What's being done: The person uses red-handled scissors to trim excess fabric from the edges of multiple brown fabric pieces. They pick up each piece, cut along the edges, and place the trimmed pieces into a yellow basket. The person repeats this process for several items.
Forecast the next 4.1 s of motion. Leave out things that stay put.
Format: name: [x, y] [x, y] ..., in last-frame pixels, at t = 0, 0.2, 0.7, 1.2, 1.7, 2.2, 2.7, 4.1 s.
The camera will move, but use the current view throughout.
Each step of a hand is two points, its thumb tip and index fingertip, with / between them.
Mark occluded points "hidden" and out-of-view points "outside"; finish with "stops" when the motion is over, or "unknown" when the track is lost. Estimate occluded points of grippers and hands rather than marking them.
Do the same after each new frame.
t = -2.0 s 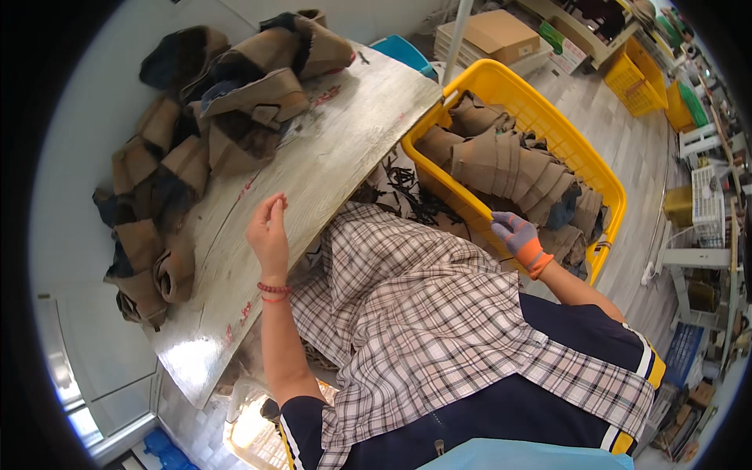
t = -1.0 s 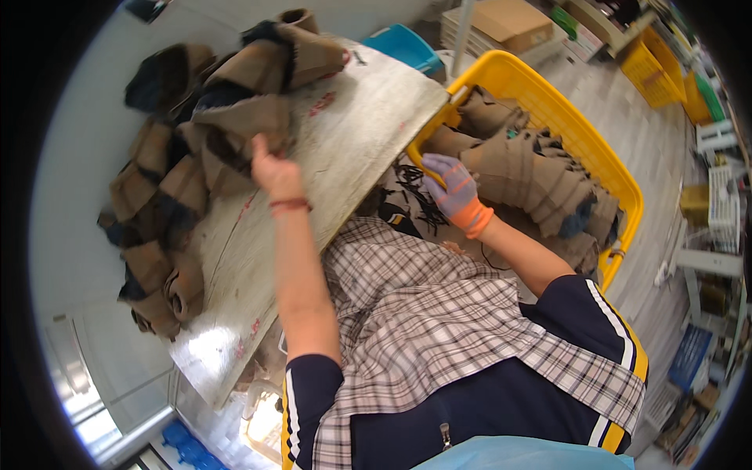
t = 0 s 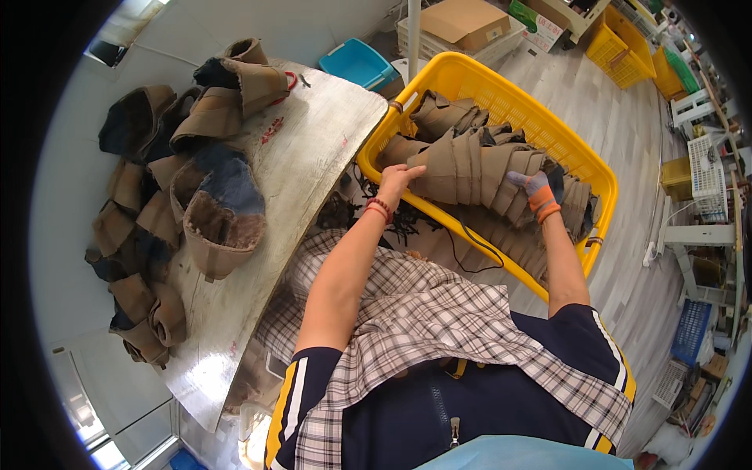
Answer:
stack of nested brown fabric pieces: [482, 173] [472, 176] [256, 333] [223, 305] [220, 316] stops
red-handled scissors: hidden hidden [482, 226] [482, 226] [508, 169] [526, 178] [375, 262] [340, 319]
brown fur-lined fabric piece: [226, 220] [226, 220] [226, 220] [226, 220] [226, 220] [248, 195] [298, 286] hidden
left hand: [422, 172]/[417, 171] [421, 174]/[422, 165] [253, 396]/[227, 359] [227, 381]/[217, 371] [218, 402]/[213, 406] [265, 240]/[265, 223] [306, 339]/[297, 336] unknown
right hand: [513, 170]/[514, 173] [507, 175]/[505, 167] [323, 334]/[273, 302] [228, 316]/[220, 302] [509, 178]/[515, 175] [523, 182]/[533, 180] [398, 251]/[381, 219] [385, 295]/[373, 284]

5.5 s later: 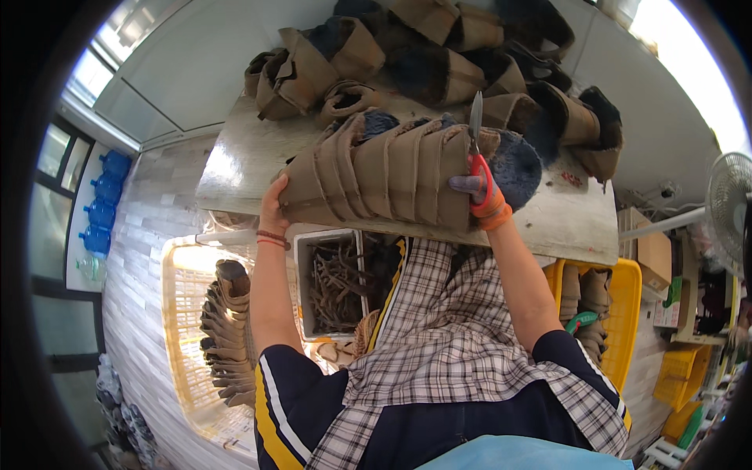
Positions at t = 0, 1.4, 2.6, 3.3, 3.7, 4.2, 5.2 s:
stack of nested brown fabric pieces: [376, 174] [386, 191] [386, 191] [386, 191] [386, 191] [386, 191] [396, 171]
red-handled scissors: [478, 159] [653, 180] [498, 318] [457, 323] [459, 322] [534, 320] [499, 196]
brown fur-lined fabric piece: [493, 174] [485, 202] [485, 202] [485, 202] [485, 202] [485, 202] hidden
brown fur-lined fabric piece: [600, 135] [627, 176] [436, 313] [436, 319] [439, 320] [517, 330] [527, 206]
left hand: [284, 176]/[299, 167] [491, 221]/[501, 215] [362, 310]/[380, 306] [370, 314]/[385, 308] [371, 314]/[386, 307] [444, 306]/[457, 290] [416, 149]/[401, 114]
right hand: [457, 180]/[448, 157] [655, 187]/[660, 185] [507, 334]/[517, 314] [482, 334]/[481, 314] [482, 328]/[482, 314] [508, 349]/[514, 306] [486, 196]/[489, 181]

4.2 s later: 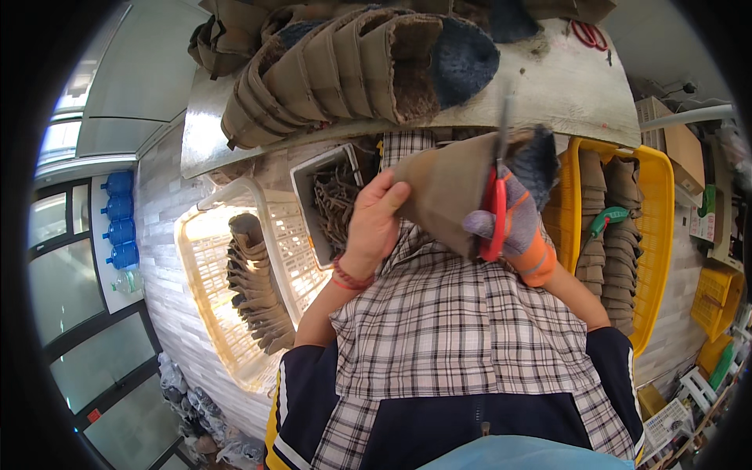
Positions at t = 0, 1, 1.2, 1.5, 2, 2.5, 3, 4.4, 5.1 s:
stack of nested brown fabric pieces: [317, 76] [340, 64] [316, 105] stops
red-handled scissors: [498, 182] [449, 70] [597, 25] [581, 1] [562, 7] [455, 94] [482, 172] [446, 158] [453, 157]
brown fur-lined fabric piece: [470, 190] [463, 64] stops
brown fur-lined fabric piece: outside outside outside outside [637, 144] [415, 196] stops
left hand: [399, 181]/[414, 165] [348, 50]/[328, 27] [341, 52]/[318, 30] [337, 44]/[320, 27] [493, 67]/[513, 52] [369, 209]/[385, 196] [361, 220]/[362, 210] [359, 186]/[369, 171] [358, 189]/[370, 175]
right hand: [467, 215]/[475, 170] [432, 71]/[435, 58] [554, 13]/[573, 14] [570, 5]/[588, 0] [609, 57]/[576, 7] [423, 120]/[432, 97] [494, 184]/[495, 164] [460, 163]/[460, 142] [466, 164]/[467, 145]

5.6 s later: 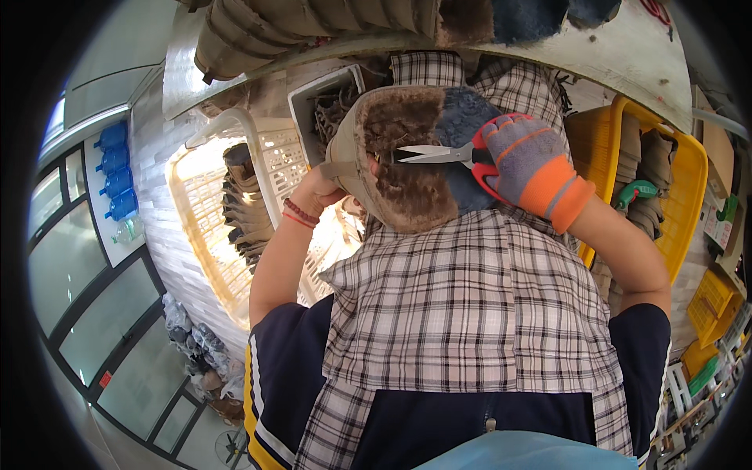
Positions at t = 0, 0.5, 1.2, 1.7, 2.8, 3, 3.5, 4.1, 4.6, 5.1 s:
red-handled scissors: [468, 154] [447, 162] [514, 144] [612, 122] [648, 31] outside [643, 47] [587, 40] [602, 50] hidden
brown fur-lined fabric piece: [417, 156] [414, 161] [427, 156] [574, 100] [545, 2] [545, 2] [545, 2] [552, 1] [548, 1] [548, 6]
brown fur-lined fabric piece: [593, 12] [593, 12] [593, 12] [593, 12] [593, 12] [593, 12] [593, 12] [593, 12] [593, 12] outside
left hand: [369, 175]/[370, 168] [368, 183]/[374, 169] [372, 172]/[380, 157] [425, 51]/[426, 46] outside [486, 12]/[516, 2] [525, 25]/outside [548, 49]/outside [558, 100]/[565, 58] [371, 49]/[419, 18]
right hand: [488, 168]/[491, 144] [470, 165]/[474, 149] [491, 177]/[508, 148] [543, 112]/[580, 83] [637, 5]/[649, 13] outside [622, 44]/[626, 38] [580, 42]/[590, 76] [598, 57]/[595, 72] outside

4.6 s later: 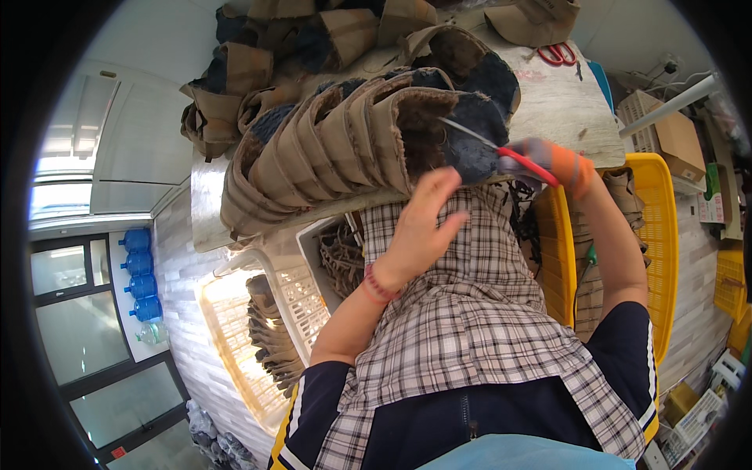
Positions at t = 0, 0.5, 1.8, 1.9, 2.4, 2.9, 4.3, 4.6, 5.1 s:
red-handled scissors: [503, 150] [486, 40] [591, 13] [626, 22] [422, 197] [426, 259] [438, 263] [511, 236] [445, 75]
brown fur-lined fabric piece: [465, 63] [461, 56] [549, 47] [566, 66] [409, 271] [400, 269] [404, 269] [463, 240] [438, 110]
left hand: [466, 219]/[464, 183] [337, 223]/[358, 198] [394, 228]/[402, 220] [374, 226]/[383, 218] [346, 285]/[362, 275] [358, 285]/[360, 278] [353, 280]/[362, 261] [420, 227]/[430, 219] [322, 115]/[319, 103]
right hand: [497, 162]/[506, 170] [482, 53]/[498, 43] [579, 31]/[580, 6] [611, 53]/[602, 20] [425, 220]/[422, 199] [446, 265]/[442, 244] [425, 304]/[427, 269] [459, 257]/[469, 221] [413, 108]/[414, 83]

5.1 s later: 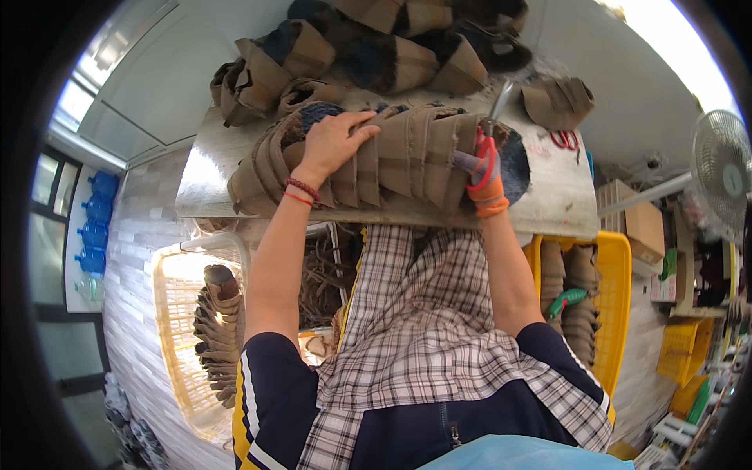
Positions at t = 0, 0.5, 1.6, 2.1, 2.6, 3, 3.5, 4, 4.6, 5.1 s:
stack of nested brown fabric pieces: [358, 159] [357, 190] [357, 190] [357, 190] [357, 190] [357, 190] [357, 190] [373, 150] stops
red-handled scissors: [488, 135] [506, 173] [546, 206] [402, 276] [374, 285] [403, 281] [496, 265] [528, 148] [545, 158] [525, 132]
brown fur-lined fabric piece: [256, 80] [256, 80] [240, 177] [351, 285] [354, 287] [358, 289] [470, 262] [521, 169] [512, 164] [503, 157]
left hand: [375, 129]/[372, 117] [283, 110]/[277, 100] [161, 213]/[171, 201] [273, 276]/[287, 270] [279, 277]/[291, 271] [280, 280]/[288, 279] [421, 236]/[436, 225] [388, 118]/[377, 106] [481, 123]/[472, 104] [471, 127]/[476, 111]
right hand: [453, 153]/[459, 132] [504, 169]/[487, 158] [534, 203]/[528, 190] [425, 282]/[422, 259] [399, 290]/[403, 274] [422, 284]/[422, 267] [446, 291]/[464, 244] [492, 166]/[495, 143] [515, 181]/[518, 150] [503, 151]/[500, 138]

